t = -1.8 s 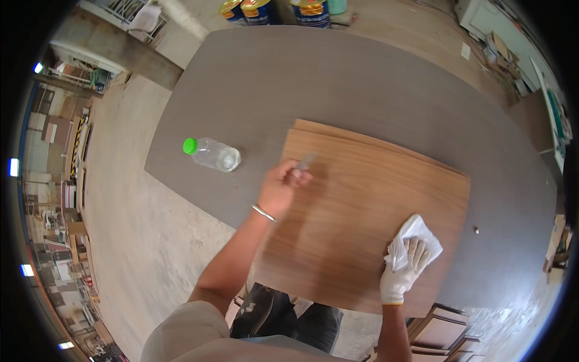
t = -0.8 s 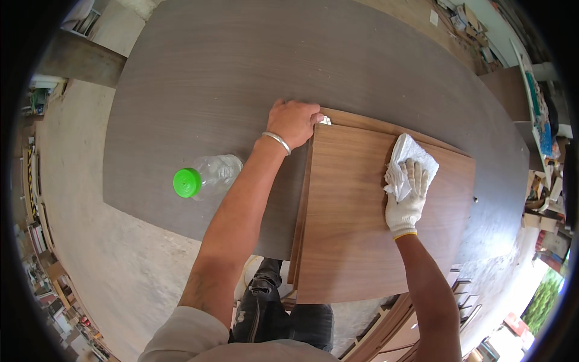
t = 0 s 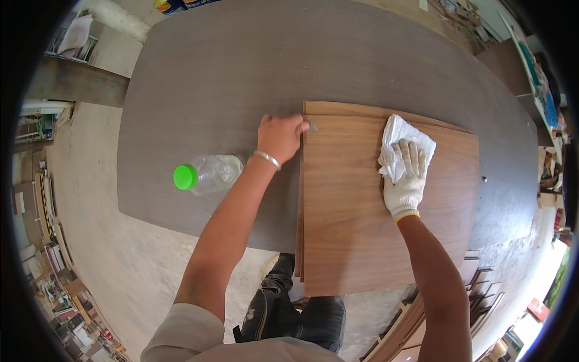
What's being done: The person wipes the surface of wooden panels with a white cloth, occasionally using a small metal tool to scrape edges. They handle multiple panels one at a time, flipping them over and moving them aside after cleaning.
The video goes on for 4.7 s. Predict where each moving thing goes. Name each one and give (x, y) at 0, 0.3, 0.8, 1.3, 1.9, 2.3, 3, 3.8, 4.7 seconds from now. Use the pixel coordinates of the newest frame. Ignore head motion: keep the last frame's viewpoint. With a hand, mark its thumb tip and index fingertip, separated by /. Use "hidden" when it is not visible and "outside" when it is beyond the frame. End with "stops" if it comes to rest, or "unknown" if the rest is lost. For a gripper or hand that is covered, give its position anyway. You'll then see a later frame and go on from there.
small metal scraper knife: (308, 127) (309, 127) (309, 187) (311, 157) (302, 107) (310, 110) (303, 115) (315, 113) (307, 113)
left hand: (305, 123)/(295, 131) (304, 123)/(297, 128) (305, 183)/(298, 188) (306, 155)/(298, 159) (298, 105)/(291, 109) (307, 105)/(301, 110) (301, 108)/(295, 114) (312, 106)/(306, 111) (306, 106)/(299, 111)

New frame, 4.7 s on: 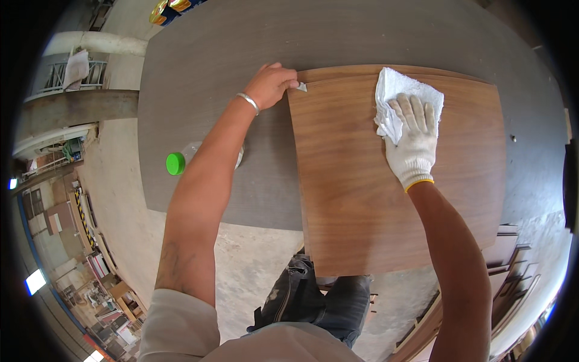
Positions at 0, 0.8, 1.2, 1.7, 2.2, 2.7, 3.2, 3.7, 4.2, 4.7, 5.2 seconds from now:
small metal scraper knife: (299, 86) (294, 91) (281, 77) (294, 85) (296, 88) (313, 192) (315, 284) (317, 211) (318, 234) (317, 218) (284, 265)
left hand: (296, 79)/(291, 86) (288, 86)/(281, 92) (278, 77)/(272, 83) (288, 82)/(280, 87) (292, 87)/(286, 94) (310, 191)/(300, 195) (314, 284)/(307, 286) (320, 209)/(306, 213) (318, 227)/(305, 233) (314, 211)/(304, 212) (284, 258)/(281, 259)
right hand: (389, 132)/(394, 101) (389, 132)/(394, 102) (390, 132)/(395, 100) (394, 132)/(396, 101) (395, 132)/(395, 100) (397, 126)/(397, 97) (400, 122)/(403, 92) (399, 116)/(406, 90) (395, 112)/(405, 84) stops

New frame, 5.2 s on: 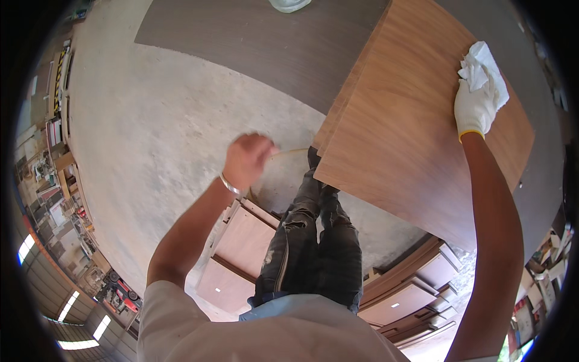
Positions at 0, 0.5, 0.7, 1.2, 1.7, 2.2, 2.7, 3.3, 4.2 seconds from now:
white cloth: (483, 72) (483, 74) (422, 78) outside (477, 59) (453, 37) (478, 60) (519, 113) (322, 168)
small metal scraper knife: (275, 150) (254, 60) (247, 29) stops
wooden panel: (425, 122) (425, 122) (425, 122) (435, 124) (435, 123) (442, 135) (438, 136) (432, 133) (433, 105)
left hand: (274, 145)/(269, 144) (258, 26)/(249, 20) (342, 194)/(347, 187) (387, 226)/(400, 199) (411, 186)/(413, 152) (404, 181)/(407, 147) (399, 179)/(401, 145) (396, 178)/(397, 143) (407, 225)/(419, 208)
right hand: (464, 77)/(485, 68) (468, 84)/(488, 73) (407, 106)/(413, 86) (397, 3)/outside (460, 63)/(465, 51) (447, 50)/(449, 37) (480, 73)/(484, 66) (512, 110)/(514, 104) (343, 178)/(331, 173)

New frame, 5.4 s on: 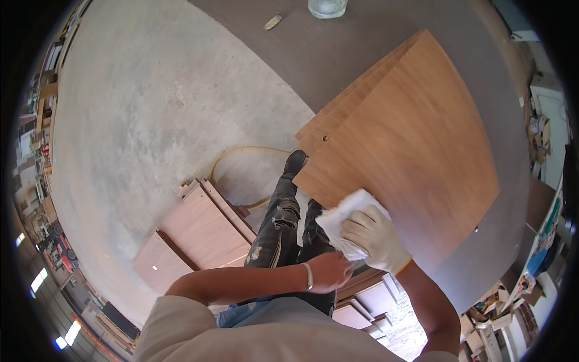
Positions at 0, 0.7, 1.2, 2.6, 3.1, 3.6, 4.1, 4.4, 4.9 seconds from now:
white cloth: (351, 222) (388, 261) (357, 223) (475, 188) (461, 132) (485, 173) (467, 202) (431, 234) (422, 232)
wooden panel: (407, 152) (419, 171) (423, 178) (392, 151) (389, 152) (390, 150) (404, 149) (443, 155) (448, 166)
left hand: (338, 279)/(346, 273) (387, 146)/(409, 136) (358, 196)/(388, 182) (346, 213)/(367, 203) (345, 216)/(364, 206) (343, 213)/(365, 205) (358, 210)/(380, 200) (451, 180)/(465, 167) (468, 186)/(481, 175)
right hand: (352, 242)/(343, 234) (366, 271)/(380, 256) (342, 236)/(356, 220) (460, 185)/(475, 182) (457, 140)/(460, 127) (469, 170)/(482, 167) (453, 201)/(464, 197) (417, 230)/(429, 227) (403, 230)/(421, 227)

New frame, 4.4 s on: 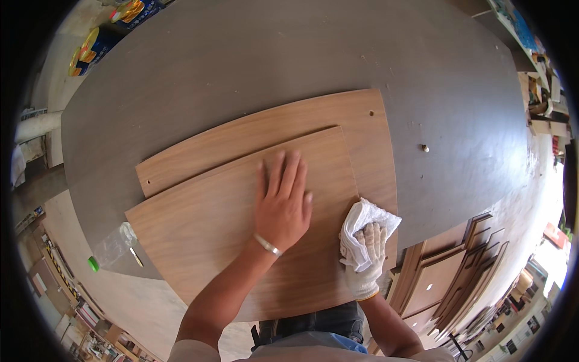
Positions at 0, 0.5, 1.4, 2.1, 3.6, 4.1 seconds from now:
white cloth: (368, 231) (359, 236) (317, 284) (303, 244) (271, 245) (265, 241)
small metal scraper knife: (135, 255) (135, 255) (135, 255) (135, 255) (282, 104) (303, 115)
wooden panel: (252, 224) (251, 225) (254, 202) (243, 198) (247, 195) (250, 194)
left hand: (306, 198)/(301, 165) (336, 162)/(334, 131) (378, 209)/(395, 194) (359, 229)/(363, 205) (302, 255)/(272, 248) (296, 251)/(266, 244)
right hand: (348, 247)/(356, 232) (333, 262)/(347, 242) (310, 307)/(304, 288) (296, 280)/(294, 254) (304, 111)/(306, 110) (315, 123)/(316, 123)

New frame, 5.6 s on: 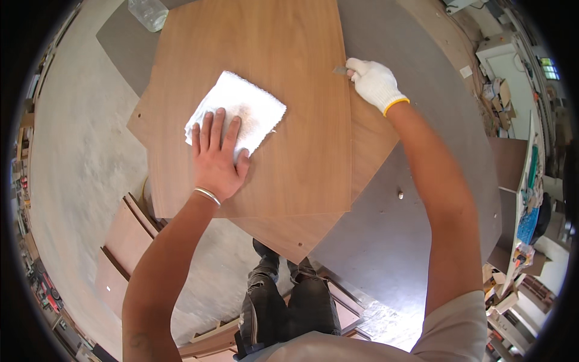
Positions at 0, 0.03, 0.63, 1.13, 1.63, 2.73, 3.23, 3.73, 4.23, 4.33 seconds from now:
small metal scraper knife: (343, 71) (341, 75) (342, 172) (343, 181) (344, 179) (358, 202) (354, 200) (355, 145) (344, 153) (345, 169)
right hand: (356, 73)/(352, 74) (357, 76)/(353, 77) (355, 173)/(354, 173) (357, 181)/(355, 183) (356, 181)/(356, 183) (362, 208)/(361, 203) (356, 207)/(358, 204) (364, 155)/(364, 154) (358, 156)/(357, 159) (360, 171)/(357, 172)

